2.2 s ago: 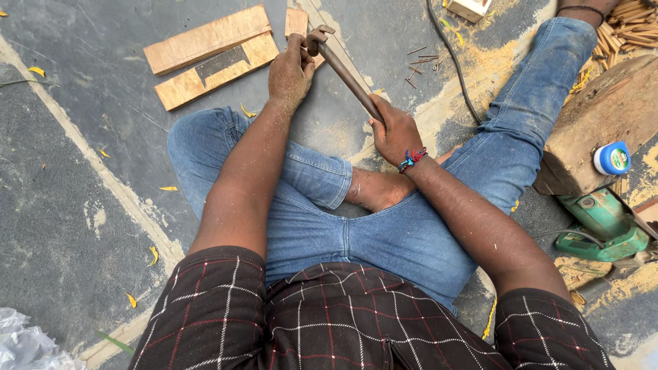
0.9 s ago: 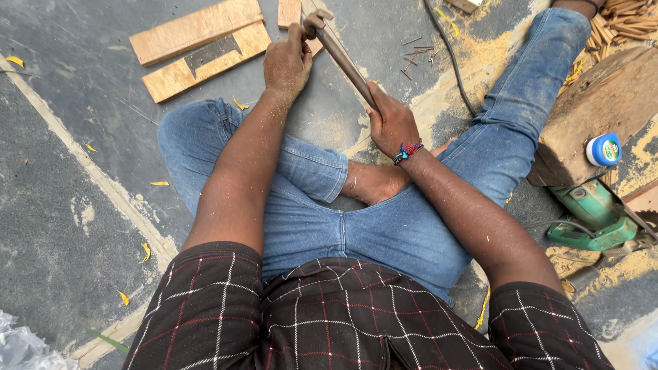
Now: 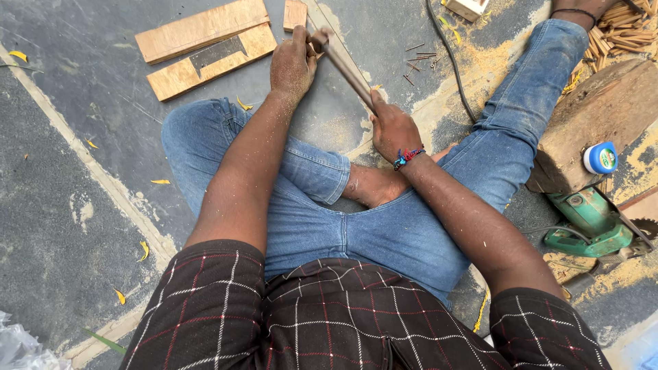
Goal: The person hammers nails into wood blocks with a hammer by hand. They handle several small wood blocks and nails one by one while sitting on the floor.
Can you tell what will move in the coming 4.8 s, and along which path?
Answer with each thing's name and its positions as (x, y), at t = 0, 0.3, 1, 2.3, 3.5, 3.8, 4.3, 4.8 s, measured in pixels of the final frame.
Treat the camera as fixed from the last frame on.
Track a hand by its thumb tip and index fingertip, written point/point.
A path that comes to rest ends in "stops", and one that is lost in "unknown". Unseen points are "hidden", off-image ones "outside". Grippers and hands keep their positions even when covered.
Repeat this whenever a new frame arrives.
metal claw hammer: (347, 72) (356, 62) (345, 66) (339, 65) (343, 56) (337, 74) (382, 61) (441, 87)
left hand: (310, 56)/(304, 40) (305, 57)/(306, 31) (295, 52)/(306, 48) (290, 49)/(298, 44) (288, 50)/(299, 45) (293, 48)/(300, 44) (307, 60)/(305, 49) (325, 58)/(306, 48)
right hand: (375, 119)/(376, 89) (378, 113)/(381, 82) (372, 114)/(373, 80) (367, 116)/(366, 83) (371, 113)/(370, 79) (369, 113)/(365, 82) (388, 91)/(395, 69) (439, 83)/(444, 86)

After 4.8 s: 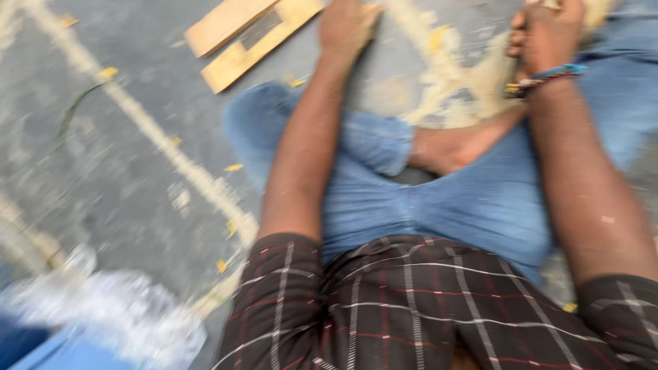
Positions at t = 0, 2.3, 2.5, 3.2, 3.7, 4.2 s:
metal claw hammer: (535, 10) outside outside (419, 10) (411, 18) (409, 34)
small square wood block: (371, 13) (371, 10) (371, 10) (367, 31) stops
left hand: (380, 10)/(359, 3) outside (380, 1)/outside (369, 25)/(372, 22) (366, 23)/(364, 10) (366, 24)/(357, 3)
right hand: (532, 5)/(539, 7) outside outside (440, 57)/(441, 21) (440, 65)/(435, 29) (442, 79)/(437, 45)

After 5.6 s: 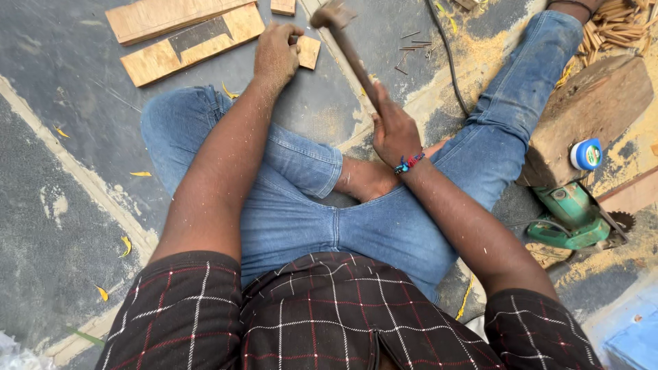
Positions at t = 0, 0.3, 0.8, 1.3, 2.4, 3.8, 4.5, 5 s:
metal claw hammer: (355, 62) (355, 56) (357, 49) (351, 66) (346, 74) (349, 64) (350, 68) (339, 69)
left hand: (295, 49)/(299, 38) (297, 49)/(295, 36) (299, 50)/(288, 41) (300, 49)/(289, 41) (299, 49)/(290, 40) (312, 67)/(300, 53) (317, 73)/(302, 49) (314, 68)/(301, 32)
right hand: (376, 119)/(379, 87) (375, 111)/(381, 76) (371, 110)/(376, 73) (371, 112)/(373, 76) (367, 114)/(368, 78) (374, 108)/(376, 82) (377, 109)/(377, 81) (374, 111)/(371, 79)

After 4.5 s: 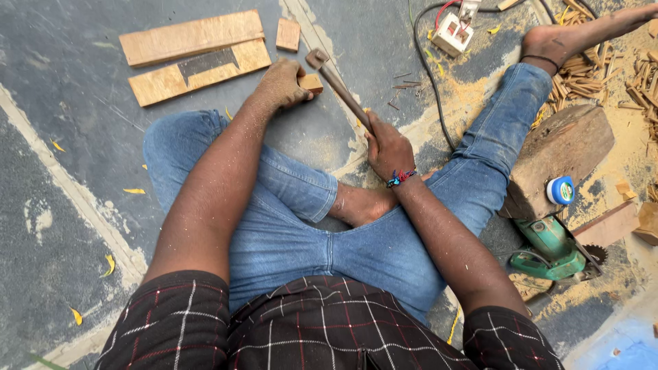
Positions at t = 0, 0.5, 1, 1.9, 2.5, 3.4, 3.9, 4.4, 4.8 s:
metal claw hammer: (345, 96) (336, 95) (339, 97) (333, 96) (349, 97) (351, 91) (342, 91) (348, 85) (357, 88)
small square wood block: (311, 83) (307, 75) (306, 79) (298, 79) (311, 75) (310, 75) (305, 72) stops
left hand: (313, 97)/(301, 75) (311, 93)/(300, 59) (304, 98)/(297, 68) (299, 91)/(288, 66) (316, 88)/(304, 64) (314, 92)/(301, 65) (310, 93)/(293, 61) stops

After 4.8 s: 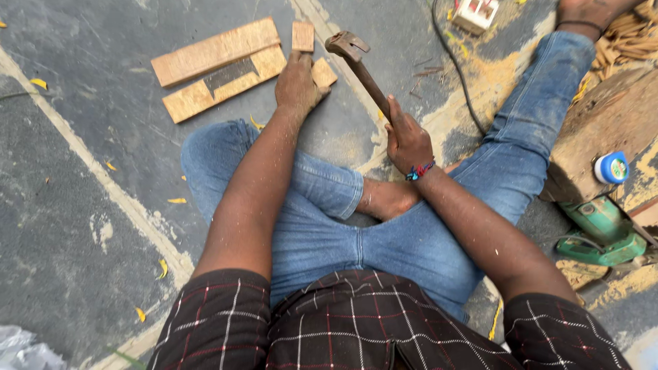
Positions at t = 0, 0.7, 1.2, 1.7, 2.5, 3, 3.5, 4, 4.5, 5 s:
metal claw hammer: (371, 84) (347, 93) (350, 83) (485, 46) (571, 59) (572, 66) (554, 62) (502, 47) (377, 80) (350, 105)
small square wood block: (323, 74) (313, 72) (317, 83) (325, 88) (333, 86) stops
thin metal nail: hidden hidden hidden hidden hidden (451, 66) (418, 64) (359, 61) (302, 57) hidden
left hand: (328, 94)/(309, 67) (324, 88)/(303, 62) (333, 90)/(299, 54) (340, 103)/(304, 90) (442, 76)/(457, 67) (449, 65)/(448, 61) (455, 73)/(455, 67) (328, 75)/(324, 73) (296, 56)/(295, 60) (281, 48)/(282, 46)
right hand: (387, 129)/(391, 97) (379, 134)/(373, 104) (385, 127)/(382, 96) (472, 66)/(493, 44) (546, 75)/(548, 65) (553, 75)/(556, 65) (531, 73)/(535, 67) (477, 78)/(482, 69) (395, 123)/(397, 93) (381, 134)/(375, 105)

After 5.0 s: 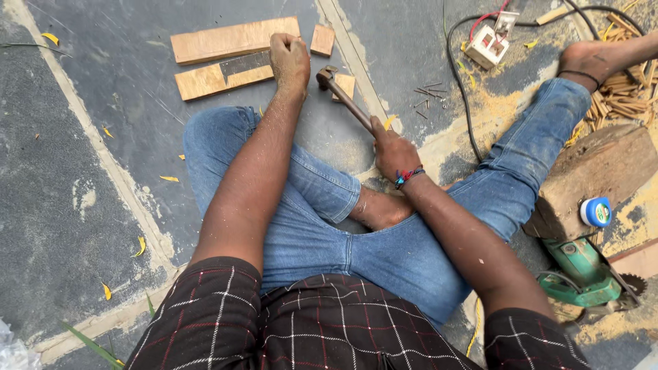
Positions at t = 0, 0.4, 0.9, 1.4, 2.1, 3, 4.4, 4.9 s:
metal claw hammer: (353, 107) (362, 92) (401, 77) (397, 78) (393, 86) (376, 97) (395, 81) (391, 79)
left hand: (295, 39)/(295, 38) (301, 38)/(299, 39) (334, 63)/(333, 62) (341, 71)/(345, 67) (341, 70)/(344, 67) (341, 72)/(336, 54) (342, 100)/(342, 64) (344, 100)/(339, 65)
right hand: (378, 140)/(376, 110) (384, 136)/(386, 106) (402, 123)/(409, 96) (401, 125)/(409, 99) (402, 127)/(407, 101) (396, 140)/(400, 110) (406, 134)/(418, 102) (399, 132)/(411, 101)

